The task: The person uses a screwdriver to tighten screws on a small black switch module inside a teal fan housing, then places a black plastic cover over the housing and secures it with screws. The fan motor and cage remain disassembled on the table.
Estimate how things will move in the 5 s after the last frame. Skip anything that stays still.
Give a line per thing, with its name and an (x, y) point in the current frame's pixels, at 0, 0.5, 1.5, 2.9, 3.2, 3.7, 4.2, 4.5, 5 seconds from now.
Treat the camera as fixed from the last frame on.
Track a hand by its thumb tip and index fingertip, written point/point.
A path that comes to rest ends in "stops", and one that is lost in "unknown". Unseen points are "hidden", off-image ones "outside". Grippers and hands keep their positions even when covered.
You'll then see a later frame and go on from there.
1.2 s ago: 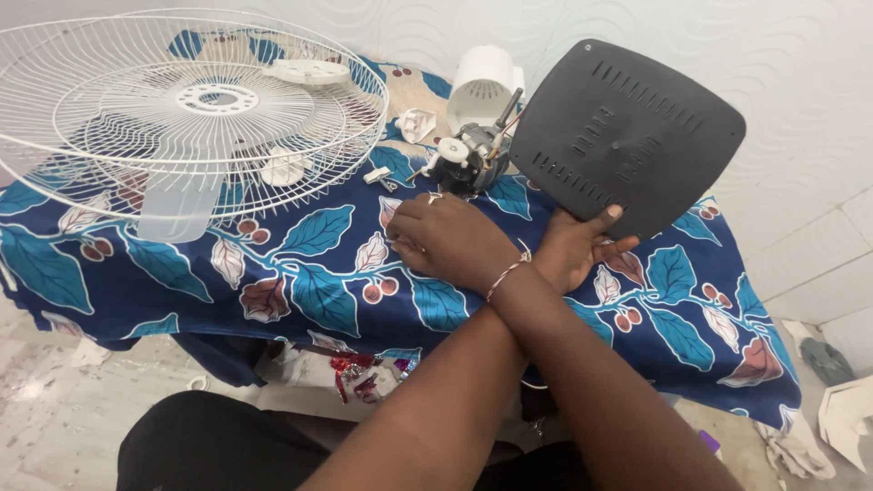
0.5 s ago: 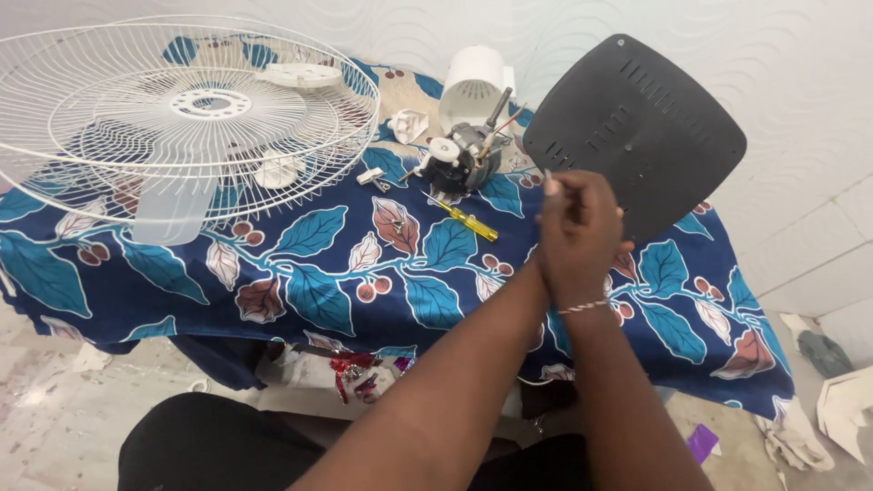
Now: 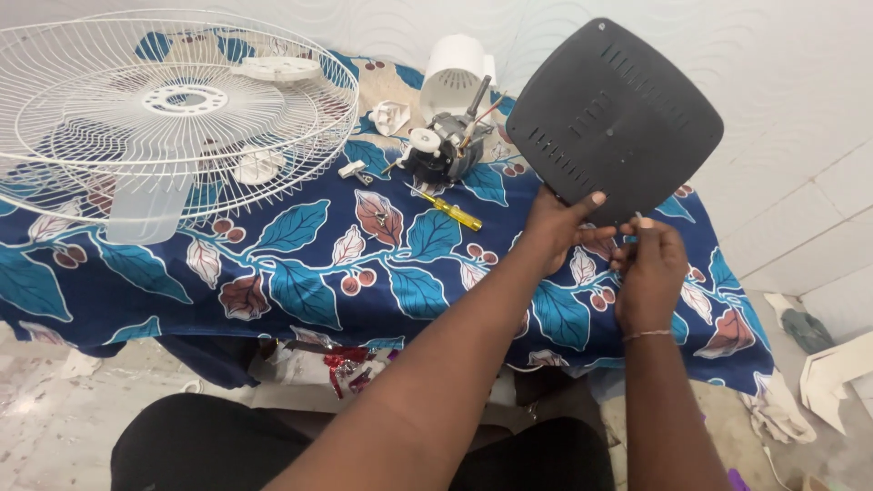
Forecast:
teal fan base with black cover: (614, 125) (613, 120) (601, 117) (608, 116) (614, 118) (604, 115) (601, 114) (591, 106) (587, 116)
yellow screwdriver: (453, 211) (453, 211) (453, 211) (453, 211) (453, 211) (453, 211) (458, 207) (449, 205) (529, 173)
small metal screw: (637, 215) (621, 221) (617, 215) (629, 212) (632, 215) (636, 208) (634, 204) (628, 196) (621, 204)
left hand: (602, 194)/(585, 177) (602, 192)/(581, 176) (597, 187)/(591, 180) (615, 208)/(596, 187) (621, 209)/(601, 189) (622, 207)/(603, 190) (620, 202)/(605, 190) (613, 194)/(601, 194) (579, 177)/(586, 178)
right hand: (649, 223)/(639, 227) (629, 221)/(622, 228) (625, 211)/(616, 198) (633, 213)/(627, 198) (645, 219)/(633, 202) (651, 223)/(661, 212) (457, 230)/(455, 195) (461, 222)/(458, 199) (515, 183)/(520, 165)

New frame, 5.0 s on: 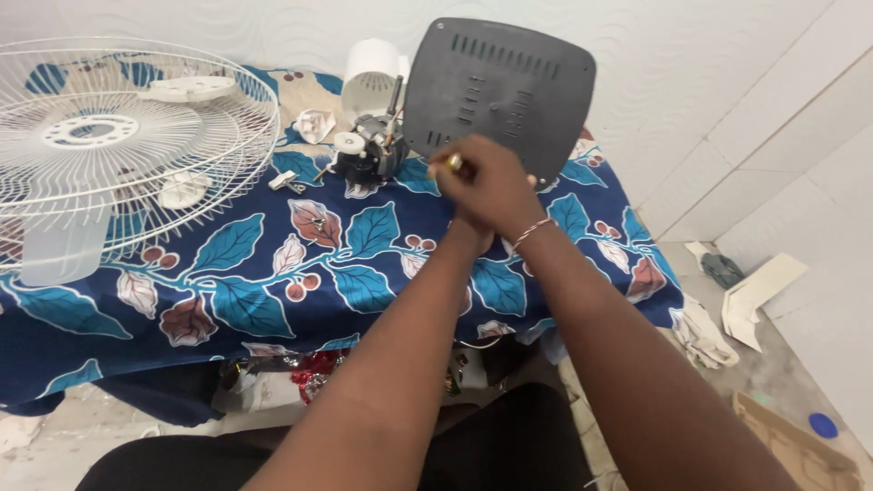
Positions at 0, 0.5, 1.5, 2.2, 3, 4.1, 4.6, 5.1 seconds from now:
teal fan base with black cover: (499, 104) (491, 105) (496, 109) (498, 107) (492, 106) (489, 102) (494, 111) (523, 110)
yellow screwdriver: (454, 162) (596, 175) (578, 192) (574, 186) hidden hidden (550, 195) (569, 209)
left hand: (500, 161)/(509, 161) (526, 180)/(522, 175) (531, 181)/(524, 177) (531, 183)/(521, 175) (520, 177)/(519, 173) (531, 174)/(524, 169) (530, 182)/(521, 174) (546, 183)/(531, 171)
right hand: (437, 172)/(441, 155) (607, 167)/(602, 163) (583, 184)/(583, 181) (580, 180)/(580, 177) (511, 197)/(508, 158) (563, 179)/(580, 181) (559, 197)/(566, 200) (575, 204)/(579, 203)

